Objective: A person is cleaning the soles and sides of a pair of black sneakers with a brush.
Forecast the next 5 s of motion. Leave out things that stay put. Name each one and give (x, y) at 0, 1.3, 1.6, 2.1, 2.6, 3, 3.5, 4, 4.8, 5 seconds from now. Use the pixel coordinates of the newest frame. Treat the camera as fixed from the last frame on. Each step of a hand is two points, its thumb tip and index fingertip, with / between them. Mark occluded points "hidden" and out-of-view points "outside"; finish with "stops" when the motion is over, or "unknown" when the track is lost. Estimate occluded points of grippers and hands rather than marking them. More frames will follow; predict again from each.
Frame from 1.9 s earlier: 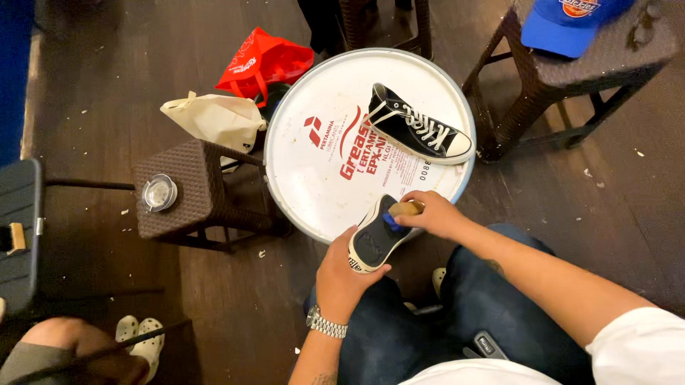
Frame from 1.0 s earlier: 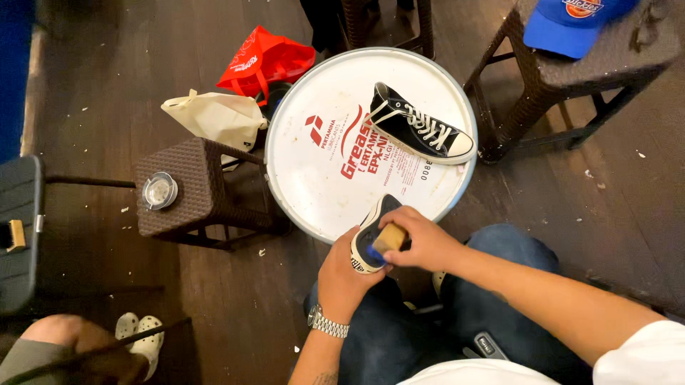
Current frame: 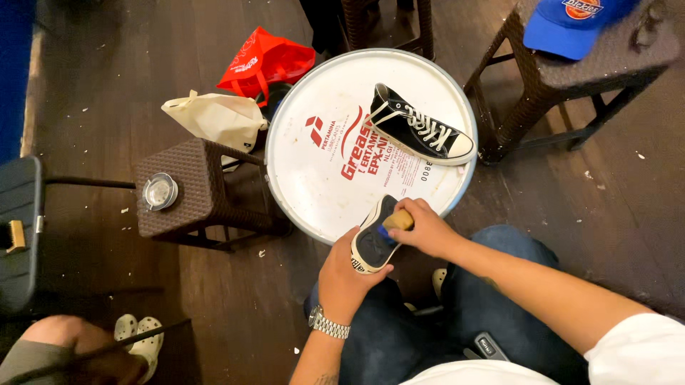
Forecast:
wooden brush with blue bristles: (396, 222) (385, 244) (403, 216) (400, 216) (394, 221) (401, 213) (395, 218) (387, 233) (394, 220) (395, 224)
left hand: (389, 270)/(357, 229) (388, 266)/(354, 229) (389, 265)/(354, 229) (388, 264)/(350, 228) (390, 266)/(357, 228) (391, 271)/(360, 229) (393, 270)/(362, 229) (395, 276)/(371, 233) stops
right hand: (392, 236)/(393, 215) (382, 255)/(384, 228) (393, 231)/(403, 211) (394, 229)/(403, 213) (389, 231)/(399, 215) (393, 225)/(403, 212) (389, 227)/(400, 216) (385, 239)/(388, 217) (391, 229)/(396, 208) (389, 244)/(388, 217)

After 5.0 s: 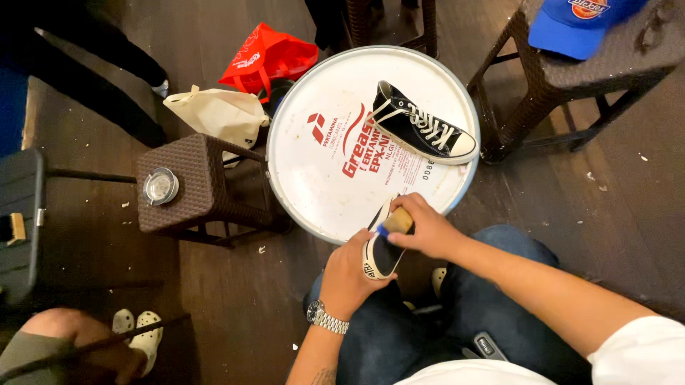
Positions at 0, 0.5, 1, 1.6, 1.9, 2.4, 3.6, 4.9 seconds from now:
black canvas sneaker: (383, 244) (385, 240) (380, 239) (378, 228) (378, 239) (376, 238) (372, 237) (371, 231)
wooden brush with blue bristles: (396, 222) (401, 211) (398, 217) (381, 251) (394, 221) stops
left hand: (393, 279)/(370, 235) (393, 277)/(371, 233) (390, 274)/(366, 230) (391, 272)/(363, 230) (393, 271)/(364, 229) (394, 269)/(362, 230) (389, 263)/(353, 227) (389, 262)/(349, 228)
right hand: (390, 243)/(389, 215) (393, 228)/(397, 204) (391, 232)/(398, 206) (383, 258)/(380, 227) (387, 239)/(391, 211) (388, 235)/(397, 211) (385, 237)/(397, 229) (389, 243)/(383, 217)

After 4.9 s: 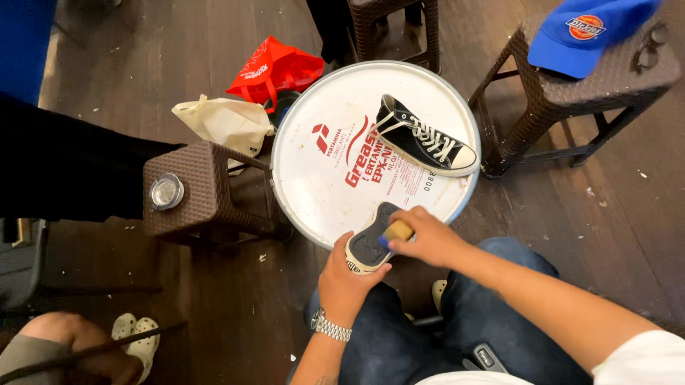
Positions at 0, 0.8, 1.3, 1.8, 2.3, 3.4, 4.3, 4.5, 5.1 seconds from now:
wooden brush with blue bristles: (396, 233) (387, 246) (400, 230) (407, 219) (409, 218) (387, 251) (389, 250) (412, 217) (391, 241)
right hand: (389, 250)/(384, 225) (383, 269)/(376, 237) (389, 248)/(390, 224) (398, 234)/(402, 214) (401, 227)/(406, 215) (386, 262)/(382, 236) (390, 259)/(385, 234) (403, 228)/(409, 214) (387, 244)/(395, 220)

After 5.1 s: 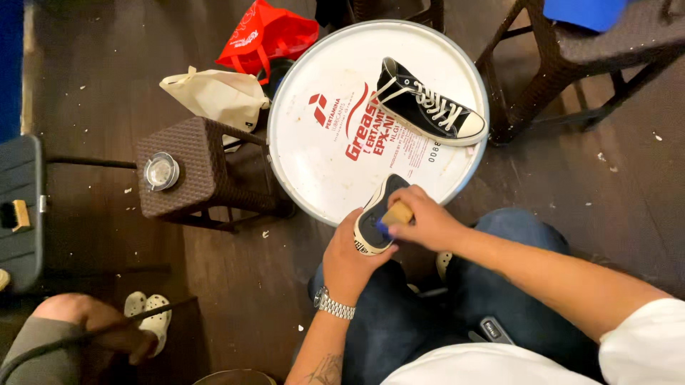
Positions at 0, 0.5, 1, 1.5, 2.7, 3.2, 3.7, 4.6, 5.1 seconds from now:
black canvas sneaker: (376, 217) (378, 216) (382, 223) (394, 217) (382, 212) (380, 214) (381, 214) (382, 217) (389, 210)
wooden brush with blue bristles: (395, 216) (390, 237) (403, 201) (425, 170) (394, 240) (401, 218) (415, 200) (408, 207) (391, 259)
left hand: (397, 248)/(361, 209) (398, 254)/(367, 214) (398, 253)/(368, 213) (395, 260)/(366, 218) (394, 247)/(366, 213) (394, 247)/(362, 211) (394, 246)/(357, 209) (402, 250)/(365, 212) (383, 254)/(371, 217)
right hand: (391, 219)/(398, 194) (387, 259)/(380, 219) (396, 223)/(395, 189) (413, 189)/(420, 162) (386, 267)/(386, 224) (390, 244)/(397, 212) (404, 223)/(415, 194) (399, 227)/(411, 195) (391, 268)/(384, 233)

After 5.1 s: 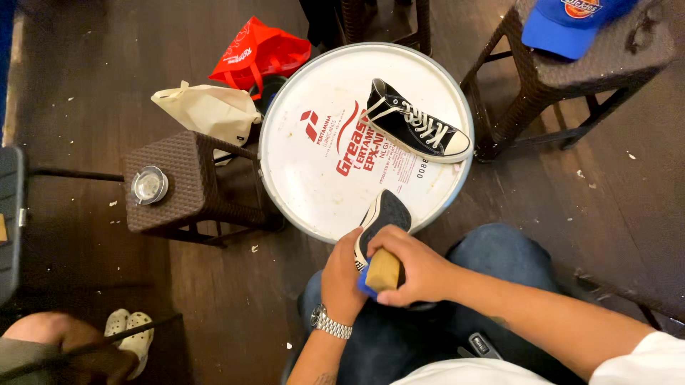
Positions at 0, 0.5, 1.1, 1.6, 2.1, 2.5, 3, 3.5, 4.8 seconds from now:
wooden brush with blue bristles: (380, 273) (388, 253) (399, 220) (386, 241) (381, 264) (384, 251) (386, 248) (392, 226) (407, 200)
left hand: (371, 267)/(360, 231) (384, 272)/(363, 232) (383, 258)/(343, 227) (383, 260)/(345, 227) (377, 270)/(351, 227) (386, 267)/(351, 227) (383, 262)/(348, 225) (392, 269)/(361, 229) (391, 274)/(363, 233)
right hand: (380, 282)/(373, 247) (390, 278)/(377, 244) (390, 241)/(400, 216) (385, 253)/(389, 227) (381, 275)/(375, 244) (382, 266)/(382, 237) (381, 279)/(379, 235) (385, 252)/(387, 217) (394, 216)/(405, 194)

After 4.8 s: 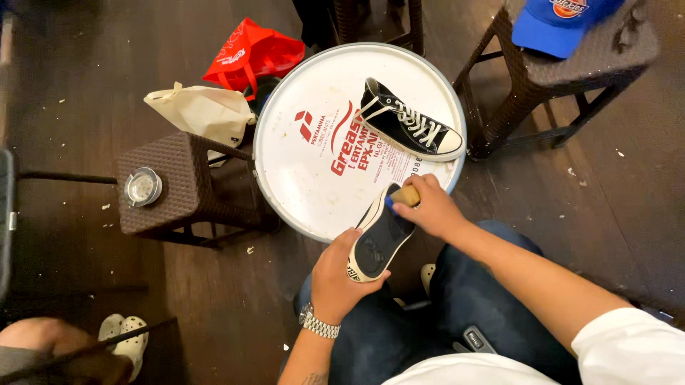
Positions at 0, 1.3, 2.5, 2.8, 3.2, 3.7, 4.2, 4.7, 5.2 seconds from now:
black canvas sneaker: (381, 233) (383, 233) (361, 232) (358, 230) (360, 232) (364, 220) (368, 219) (371, 220) (375, 222)
wooden brush with blue bristles: (404, 198) (414, 186) (385, 233) (376, 255) (383, 235) (400, 212) (422, 177) (437, 166) (426, 175)
left hand: (388, 270)/(360, 230) (386, 271)/(357, 234) (377, 265)/(342, 227) (372, 262)/(341, 226) (381, 259)/(344, 222) (372, 261)/(332, 221) (370, 271)/(328, 231) (368, 270)/(324, 230) (375, 274)/(335, 235)
right hand: (390, 214)/(401, 192) (402, 194)/(416, 184) (381, 253)/(377, 228) (371, 263)/(367, 238) (377, 247)/(384, 223) (388, 234)/(393, 200) (409, 196)/(420, 170) (422, 181)/(434, 157) (415, 187)/(418, 156)

